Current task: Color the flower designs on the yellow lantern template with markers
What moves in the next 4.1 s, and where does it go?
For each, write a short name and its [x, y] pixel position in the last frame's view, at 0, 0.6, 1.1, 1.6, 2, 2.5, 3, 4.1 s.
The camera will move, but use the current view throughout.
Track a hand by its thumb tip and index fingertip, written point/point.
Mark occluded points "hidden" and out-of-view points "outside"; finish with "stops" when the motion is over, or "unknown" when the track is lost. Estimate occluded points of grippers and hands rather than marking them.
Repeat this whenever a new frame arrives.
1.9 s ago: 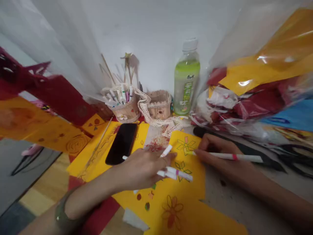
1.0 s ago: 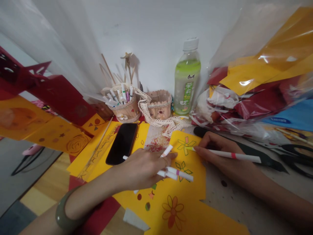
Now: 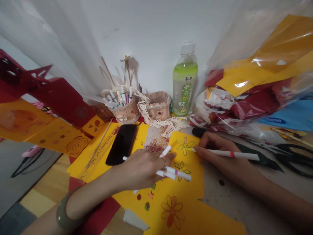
white marker with yellow tip and pink band: [223, 153] [224, 157] [222, 153] [222, 154] [229, 151] [234, 146] [239, 160] [212, 108]
bunch of white markers: [167, 171] [167, 172] [166, 172] [166, 170] [164, 168] [157, 158] [151, 169] [155, 173]
yellow lantern template with flower designs: [175, 194] [175, 194] [175, 194] [175, 194] [175, 194] [175, 194] [175, 194] [176, 152]
left hand: [160, 171]/[174, 159] [161, 171]/[175, 158] [160, 171]/[175, 158] [164, 171]/[175, 158] [165, 175]/[176, 161] [161, 174]/[166, 167] [155, 187]/[161, 176] [156, 188]/[161, 179]
right hand: [196, 147]/[205, 154] [193, 151]/[205, 157] [196, 147]/[204, 153] [196, 146]/[205, 152] [200, 146]/[211, 152] [202, 137]/[212, 147] [206, 149]/[206, 150] [194, 106]/[195, 102]

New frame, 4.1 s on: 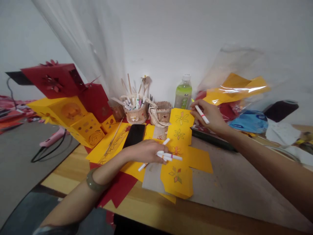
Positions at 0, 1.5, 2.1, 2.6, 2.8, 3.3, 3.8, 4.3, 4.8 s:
white marker with yellow tip and pink band: [201, 114] [202, 146] stops
left hand: [166, 164]/[168, 160] [162, 159]/[170, 153] stops
right hand: [191, 112]/[191, 109] [183, 146]/[193, 150] stops

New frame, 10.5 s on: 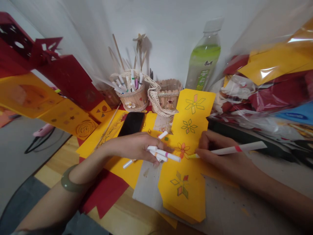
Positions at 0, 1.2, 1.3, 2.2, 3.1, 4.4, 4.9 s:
right hand: [195, 147]/[210, 154] [191, 147]/[204, 154] [191, 146]/[204, 154] [193, 145]/[207, 153] [191, 146]/[203, 154] [193, 146]/[206, 154] [192, 145]/[204, 152]

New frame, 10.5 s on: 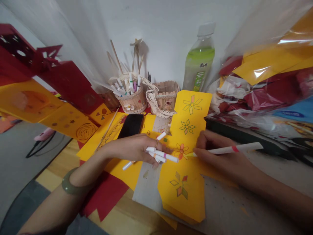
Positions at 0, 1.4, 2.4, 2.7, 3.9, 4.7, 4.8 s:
white marker with yellow tip and pink band: [225, 150] [224, 149] [227, 150] [227, 151] [225, 142] [256, 164] [275, 163]
bunch of white markers: [157, 154] [158, 154] [158, 155] [158, 155] [160, 162] outside outside
left hand: [158, 166]/[172, 156] [158, 166]/[172, 156] [158, 166]/[172, 156] [158, 166]/[171, 157] [164, 171]/[161, 167] outside/[178, 215] [161, 232]/[177, 211]
right hand: [194, 149]/[209, 155] [193, 147]/[207, 155] [196, 150]/[209, 156] [196, 151]/[210, 156] [200, 132]/[214, 146] [204, 153]/[222, 161] [215, 152]/[238, 165]

